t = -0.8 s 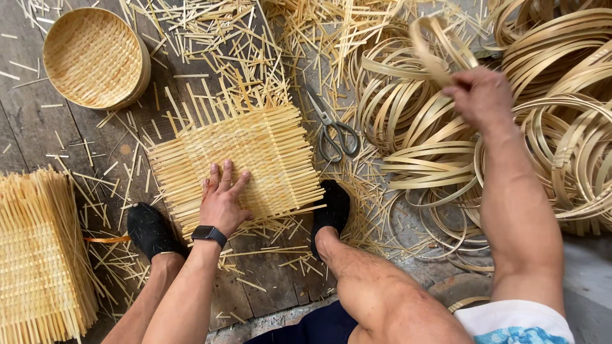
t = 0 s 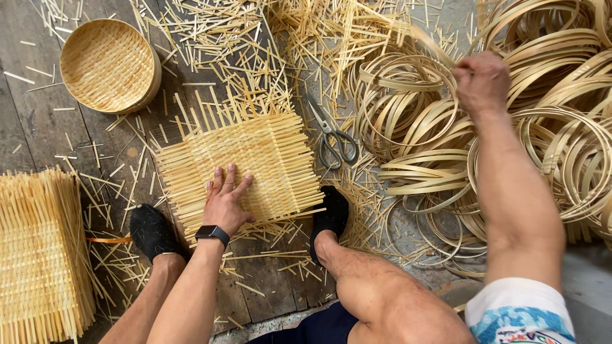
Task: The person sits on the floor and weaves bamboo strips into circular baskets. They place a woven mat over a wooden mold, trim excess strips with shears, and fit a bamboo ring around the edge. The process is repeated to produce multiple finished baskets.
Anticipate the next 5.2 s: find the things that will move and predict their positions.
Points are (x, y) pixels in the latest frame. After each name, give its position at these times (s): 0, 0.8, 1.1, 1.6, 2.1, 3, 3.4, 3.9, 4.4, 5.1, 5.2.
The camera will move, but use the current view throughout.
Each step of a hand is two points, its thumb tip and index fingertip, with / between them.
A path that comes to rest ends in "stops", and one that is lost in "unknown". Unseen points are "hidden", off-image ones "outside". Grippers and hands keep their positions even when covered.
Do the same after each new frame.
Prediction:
bamboo ring: (426, 46) (289, 155) (271, 168) (263, 162) (259, 187) (247, 163) (246, 159) (250, 160) (249, 167) (246, 163) (246, 161)
woven bamboo mat: (241, 170) (241, 170) (241, 170) (241, 170) (241, 170) (241, 170) (241, 170) (241, 170) (236, 164) (236, 156) (237, 153)
left hand: (253, 222)/(250, 176) (204, 127)/(230, 140) (183, 143)/(191, 166) (253, 186)/(251, 178) (184, 156)/(193, 178) (209, 177)/(199, 170) (209, 175)/(201, 169) (209, 175)/(202, 171) (219, 140)/(213, 131) (224, 127)/(224, 124) (224, 127)/(224, 124)
right hand: (457, 70)/(459, 70) (346, 98)/(336, 108) (327, 117)/(330, 146) (291, 131)/(280, 147) (304, 132)/(309, 156) (285, 147)/(284, 139) (284, 143)/(286, 139) (290, 146)/(291, 143) (246, 205)/(236, 165) (237, 210)/(220, 183) (240, 210)/(233, 186)

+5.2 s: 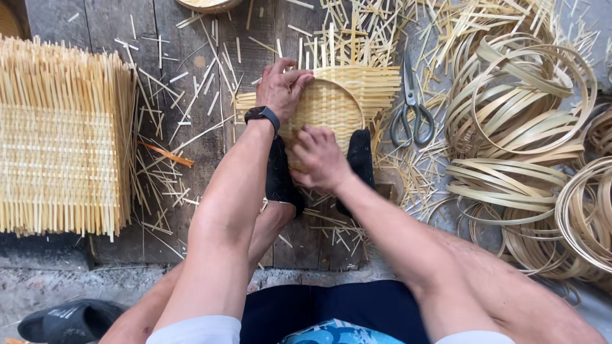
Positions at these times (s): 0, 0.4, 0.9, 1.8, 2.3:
bamboo ring: (319, 124) (319, 131) (314, 134) (323, 150) (323, 146)
woven bamboo mat: (319, 117) (319, 127) (314, 130) (326, 153) (327, 144)
left hand: (309, 78)/(307, 74) (312, 78)/(308, 82) (299, 74)/(285, 67) (326, 120)/(316, 98) (297, 179)/(307, 173)
right hand: (295, 173)/(297, 147) (326, 80)/(326, 83) (303, 77)/(310, 90) (469, 117)/(472, 115) (391, 154)/(407, 144)

